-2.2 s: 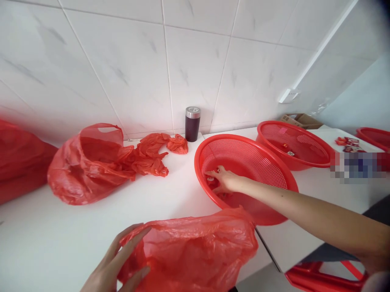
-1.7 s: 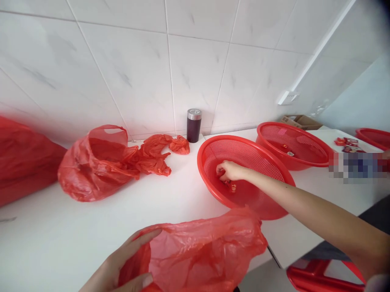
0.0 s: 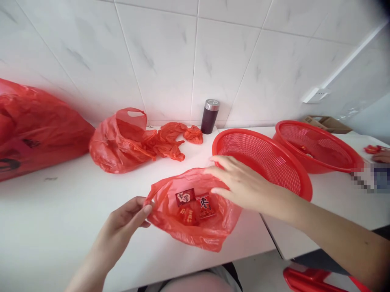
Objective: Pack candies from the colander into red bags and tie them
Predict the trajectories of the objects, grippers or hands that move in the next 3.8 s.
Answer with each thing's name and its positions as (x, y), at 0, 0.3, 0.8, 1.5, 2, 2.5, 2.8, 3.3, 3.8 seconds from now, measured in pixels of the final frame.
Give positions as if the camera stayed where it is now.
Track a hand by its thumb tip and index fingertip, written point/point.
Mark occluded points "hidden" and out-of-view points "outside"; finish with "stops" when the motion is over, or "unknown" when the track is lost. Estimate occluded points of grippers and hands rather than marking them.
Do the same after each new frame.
red plastic bag: (194, 209) (181, 226) (176, 202) (151, 219) (153, 199) (162, 190) (165, 202) (164, 194) (168, 188)
bunch of wrapped candies: (194, 206) (190, 213) (173, 198) hidden hidden hidden hidden hidden hidden
left hand: (152, 205)/(153, 213) (106, 226)/(116, 224) unknown
right hand: (217, 187)/(208, 176) (239, 181)/(238, 185) (246, 163)/(234, 152) (149, 128)/(126, 110) (176, 150)/(176, 152) (167, 152)/(159, 147) (172, 166)/(167, 165) (199, 162)/(199, 167) (185, 166)/(180, 165)

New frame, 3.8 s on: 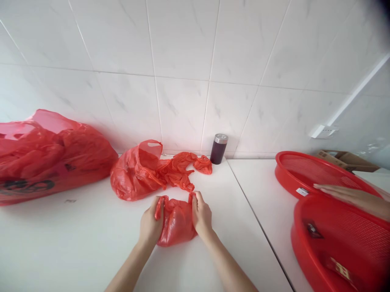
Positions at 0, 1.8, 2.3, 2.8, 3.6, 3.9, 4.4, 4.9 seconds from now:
red plastic bag: (177, 221) (177, 227) (141, 228) (34, 230) stops
red plastic bag: (203, 165) (203, 165) (203, 163) (203, 175) (189, 210) (195, 210) (204, 226) (227, 239)
left hand: (163, 200)/(166, 205) (174, 213)/(176, 209) unknown
right hand: (195, 197)/(190, 196) (211, 189)/(212, 185) (207, 179)/(205, 174) (215, 185)/(211, 184) (202, 222)/(198, 209) (229, 205)/(226, 200) (214, 220)/(210, 220) (217, 253)/(209, 254)

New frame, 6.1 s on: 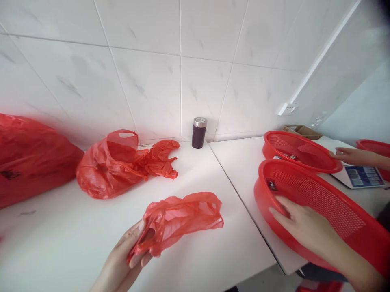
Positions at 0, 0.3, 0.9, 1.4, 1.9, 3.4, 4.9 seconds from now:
red plastic bag: (182, 217) (183, 228) (194, 243) (202, 255) (207, 236) (195, 232) (181, 232)
red plastic colander: (320, 215) (264, 188) (254, 183) stops
bunch of wrapped candies: (272, 187) (272, 187) (221, 181) (225, 191) (231, 173) (194, 227) (190, 234)
left hand: (146, 221)/(141, 249) (147, 233)/(152, 253) unknown
right hand: (271, 206)/(274, 201) (222, 169)/(221, 161) (219, 182)/(216, 167) (226, 199)/(219, 191) (228, 180)/(228, 172) (229, 199)/(235, 203) (241, 176)/(236, 176)

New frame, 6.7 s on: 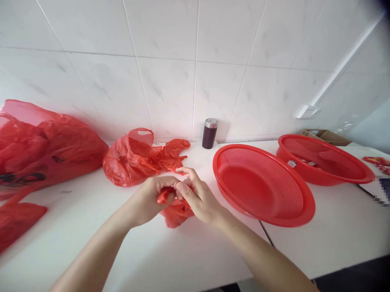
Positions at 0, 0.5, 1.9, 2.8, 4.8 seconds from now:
red plastic bag: (177, 209) (182, 207) (174, 206) (171, 199) outside
left hand: (171, 194)/(176, 198) (174, 189)/(181, 183) (166, 186)/(165, 188) (148, 193)/(149, 197) outside
right hand: (179, 185)/(176, 173) (189, 179)/(188, 189) (183, 187)/(182, 187) (201, 175)/(197, 178) (180, 189)/(181, 193)

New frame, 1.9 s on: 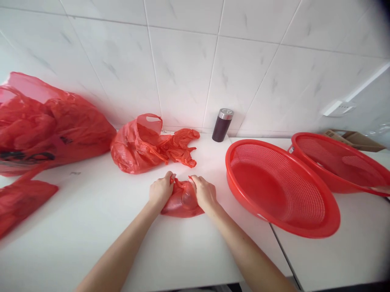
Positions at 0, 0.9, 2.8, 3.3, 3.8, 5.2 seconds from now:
red plastic bag: (182, 200) (180, 192) (11, 212) (9, 213) (3, 216) (3, 216)
red plastic bag: (180, 153) (180, 153) (180, 153) (179, 153) (188, 158) (201, 194)
left hand: (173, 177)/(172, 179) (155, 182)/(156, 186) (5, 204)/outside unknown
right hand: (191, 180)/(190, 180) (211, 169)/(206, 172) (188, 182)/(189, 185) (193, 169)/(191, 167) (205, 165)/(205, 164) (221, 186)/(215, 183)

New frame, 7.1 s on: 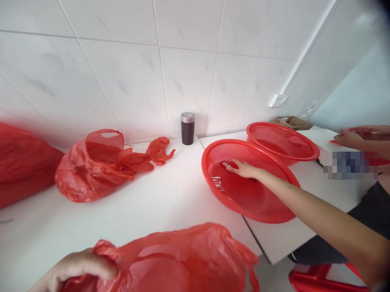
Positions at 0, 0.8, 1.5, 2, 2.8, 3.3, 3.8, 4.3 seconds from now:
red plastic bag: hidden (189, 250) (182, 235) (183, 237) (177, 243) (168, 247) (113, 288) (123, 233)
bunch of wrapped candies: (222, 176) (222, 173) (182, 234) (182, 234) (178, 241) (155, 256) outside hidden
right hand: (226, 166)/(232, 158) (223, 177)/(216, 173) (205, 182)/(200, 175) (224, 183)/(225, 181) (228, 179)/(220, 166) (233, 169)/(226, 145) (39, 222)/(46, 194) (140, 181)/(145, 179)

